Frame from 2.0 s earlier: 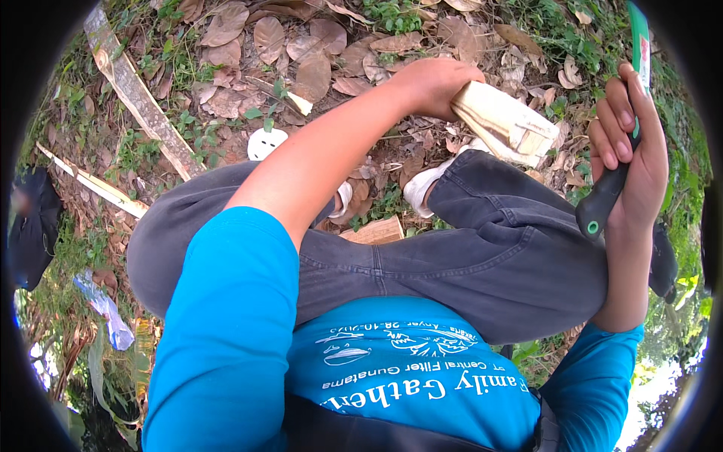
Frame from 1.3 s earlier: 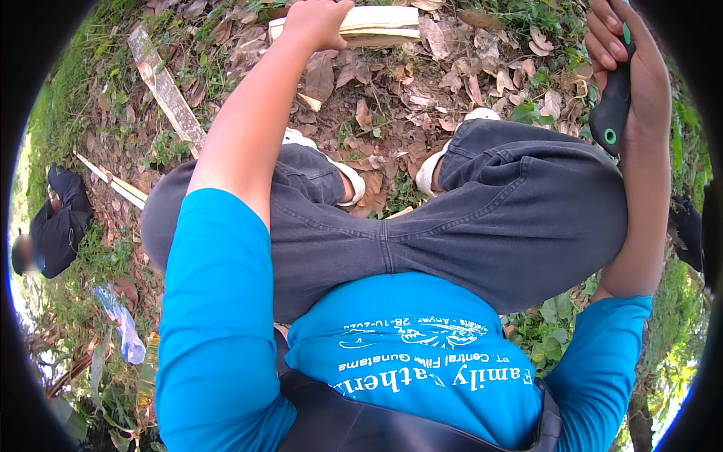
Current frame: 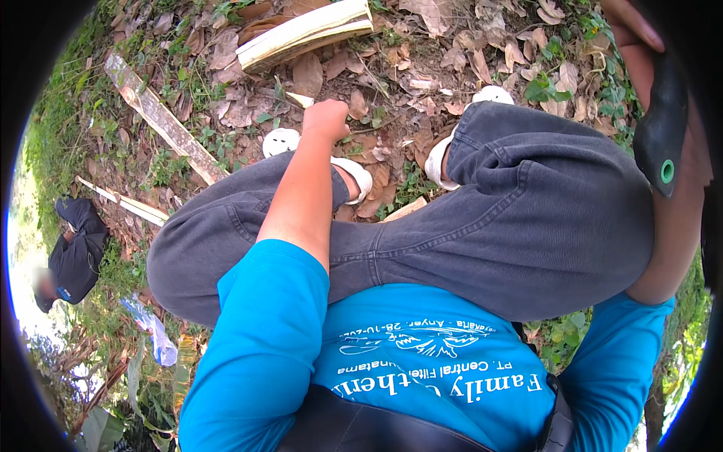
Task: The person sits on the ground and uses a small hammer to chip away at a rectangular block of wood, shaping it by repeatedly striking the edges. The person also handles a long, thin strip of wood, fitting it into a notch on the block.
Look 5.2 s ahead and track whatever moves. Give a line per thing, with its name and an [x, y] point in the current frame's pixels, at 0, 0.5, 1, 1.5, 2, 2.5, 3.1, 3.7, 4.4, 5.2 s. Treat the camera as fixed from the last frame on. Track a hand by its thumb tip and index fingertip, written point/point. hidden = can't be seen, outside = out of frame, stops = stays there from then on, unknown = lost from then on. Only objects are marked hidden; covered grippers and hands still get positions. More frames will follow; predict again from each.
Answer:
claw hammer with green and black handle: hidden hidden hidden hidden [640, 70] [438, 40] [442, 26] outside [368, 18] [397, 36]
rectangular block of pale wood pieces: [305, 35] [305, 35] [305, 35] [305, 35] [305, 35] [310, 32] [285, 9] [318, 11] [329, 8] [328, 7]
left hand: [343, 128]/[337, 121] [338, 130]/[335, 123] [353, 86]/[345, 86] outside outside [347, 48]/[317, 6] [299, 26]/[239, 20] [335, 30]/[272, 16] [338, 33]/[280, 14] [342, 31]/[282, 15]

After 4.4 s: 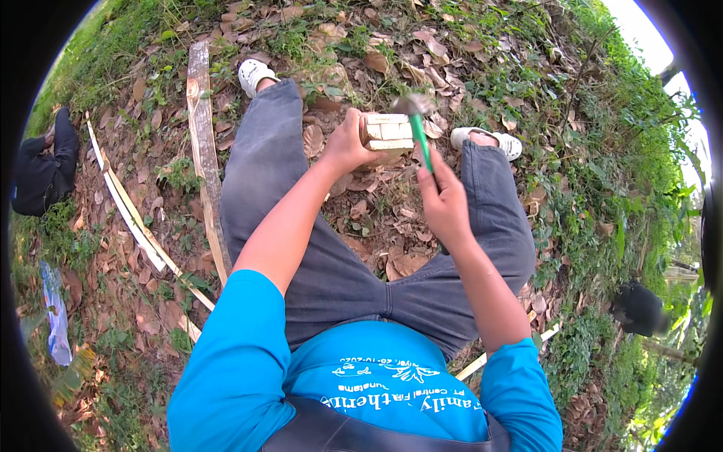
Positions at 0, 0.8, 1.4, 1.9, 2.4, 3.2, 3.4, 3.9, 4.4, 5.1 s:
claw hammer with green and black handle: [425, 153] [426, 168] [416, 175] [434, 162] [423, 153] [436, 164] [419, 185] [429, 195] [426, 198] [423, 198]
rectangular block of pale wood pieces: [386, 136] [388, 135] [387, 135] [386, 136] [384, 132] [382, 134] [380, 134] [393, 130] [367, 174] [358, 158]
left hand: [383, 154]/[359, 122] [387, 154]/[362, 124] [386, 154]/[360, 125] [384, 153]/[359, 122] [381, 151]/[356, 120] [381, 153]/[355, 122] [376, 157]/[351, 125] [384, 151]/[369, 119] [353, 181]/[365, 153] [353, 177]/[358, 144]
right hand: [424, 168]/[429, 142] [430, 178]/[435, 153] [417, 186]/[424, 159] [426, 174]/[430, 151] [421, 170]/[420, 147] [429, 178]/[431, 153] [414, 192]/[417, 169] [420, 202]/[427, 182] stops

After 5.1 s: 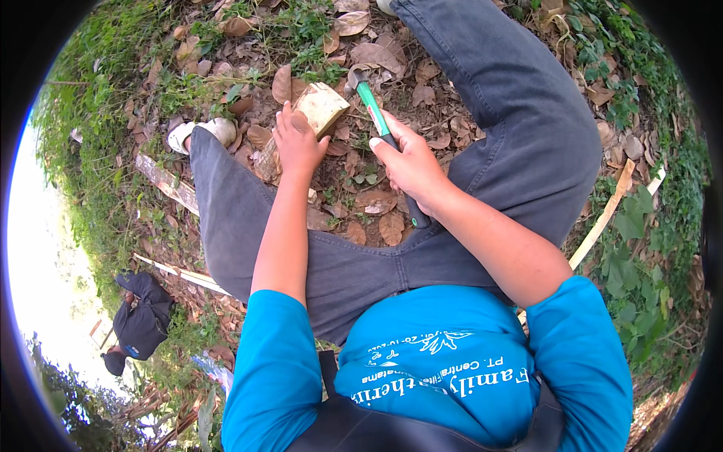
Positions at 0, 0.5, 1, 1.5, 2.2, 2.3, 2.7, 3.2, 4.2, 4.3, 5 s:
rectangular block of pale wood pieces: [310, 120] [299, 123] [286, 130] stops
left hand: [325, 135]/[297, 108] [303, 125]/[288, 109] [302, 107]/[302, 100] [304, 110]/[301, 105] [310, 111]/[306, 104] stops
right hand: [373, 142]/[376, 107] [375, 144]/[379, 114] [366, 147]/[370, 112] [367, 150]/[368, 120] [366, 151]/[369, 119] [366, 151]/[369, 119] [364, 148]/[371, 115] [365, 151]/[368, 121] [363, 149]/[369, 117] [363, 149]/[368, 116] [363, 152]/[367, 123]

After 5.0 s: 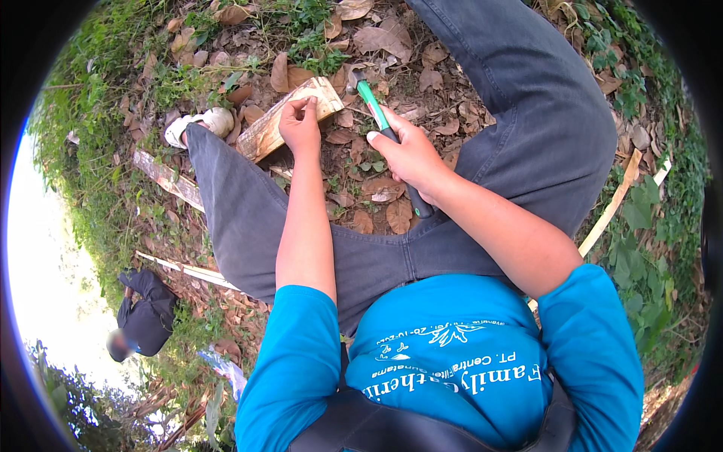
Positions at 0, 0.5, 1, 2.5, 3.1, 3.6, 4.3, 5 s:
claw hammer with green and black handle: [383, 123] [382, 122] [383, 123] [355, 119] [330, 106] [337, 112] [341, 113] [330, 108]
left hand: [314, 97]/[310, 100] [313, 97]/[312, 101] [315, 97]/[313, 101] [328, 90]/[325, 92] [328, 91]/[326, 94] [328, 93]/[319, 91] [331, 130]/[295, 107] [331, 130]/[298, 104]
right hand: [371, 138]/[374, 108] [370, 138]/[375, 109] [370, 139]/[374, 110] [357, 129]/[347, 103] [334, 127]/[324, 91] [345, 131]/[334, 104] [346, 128]/[336, 103] [337, 124]/[329, 97]

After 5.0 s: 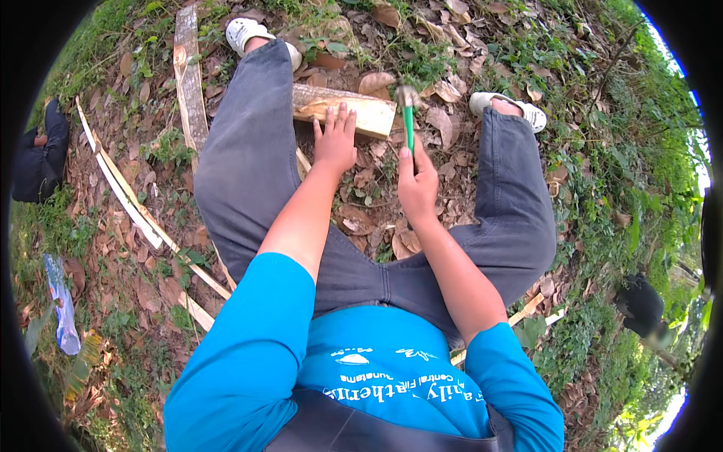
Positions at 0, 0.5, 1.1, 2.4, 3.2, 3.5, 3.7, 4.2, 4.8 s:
claw hammer with green and black handle: [409, 136] [445, 126] [418, 138] [471, 137] [475, 118] [420, 142] [485, 119] [487, 121] [424, 150]
rectangular block of pale wood pieces: [342, 110] [336, 113] [343, 110] [341, 111] [343, 112] [356, 106] [353, 108] [344, 112] [360, 106]
right hand: [406, 149]/[412, 129] [429, 147]/[432, 122] [414, 152]/[421, 137] [441, 146]/[449, 121] [466, 134]/[445, 142] [420, 142]/[420, 161] [471, 131]/[445, 139] [464, 124]/[440, 136] [420, 145]/[421, 165]

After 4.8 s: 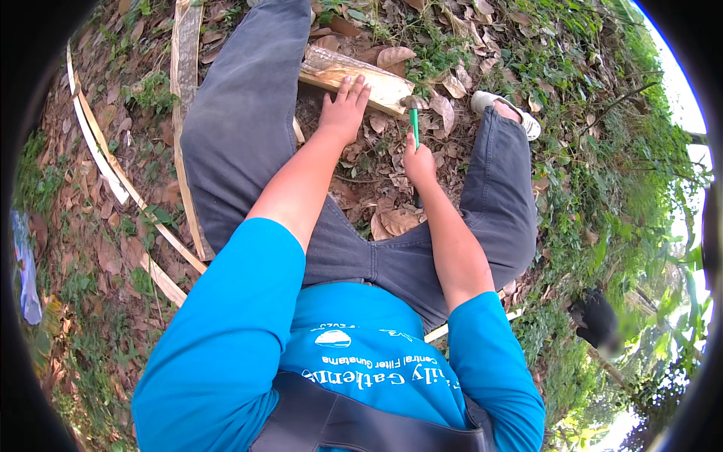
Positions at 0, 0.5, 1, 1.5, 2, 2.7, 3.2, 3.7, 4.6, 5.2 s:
claw hammer with green and black handle: [416, 136] [418, 150] [409, 136] [459, 144] [447, 144] [430, 141] [431, 141] [442, 138] [427, 154] [398, 170]
rectangular block of pale wood pieces: [356, 81] [354, 85] [340, 86] [336, 82] [358, 95] [366, 124] [380, 114] [398, 105] [339, 76] [339, 76]
left hand: [345, 123]/[365, 88] [348, 125]/[365, 84] [346, 126]/[363, 87] [358, 105]/[390, 74] [343, 102]/[379, 70] [345, 131]/[379, 97] [392, 148]/[391, 87] [389, 128]/[419, 87] [299, 126]/[291, 114] [306, 121]/[304, 111]
right hand: [413, 130]/[410, 149] [418, 142]/[417, 157] [412, 136]/[412, 148] [449, 143]/[442, 155] [436, 132]/[432, 147] [401, 138]/[410, 148] [410, 135]/[415, 152] [435, 128]/[424, 140] [414, 145]/[412, 157] [390, 173]/[390, 182]

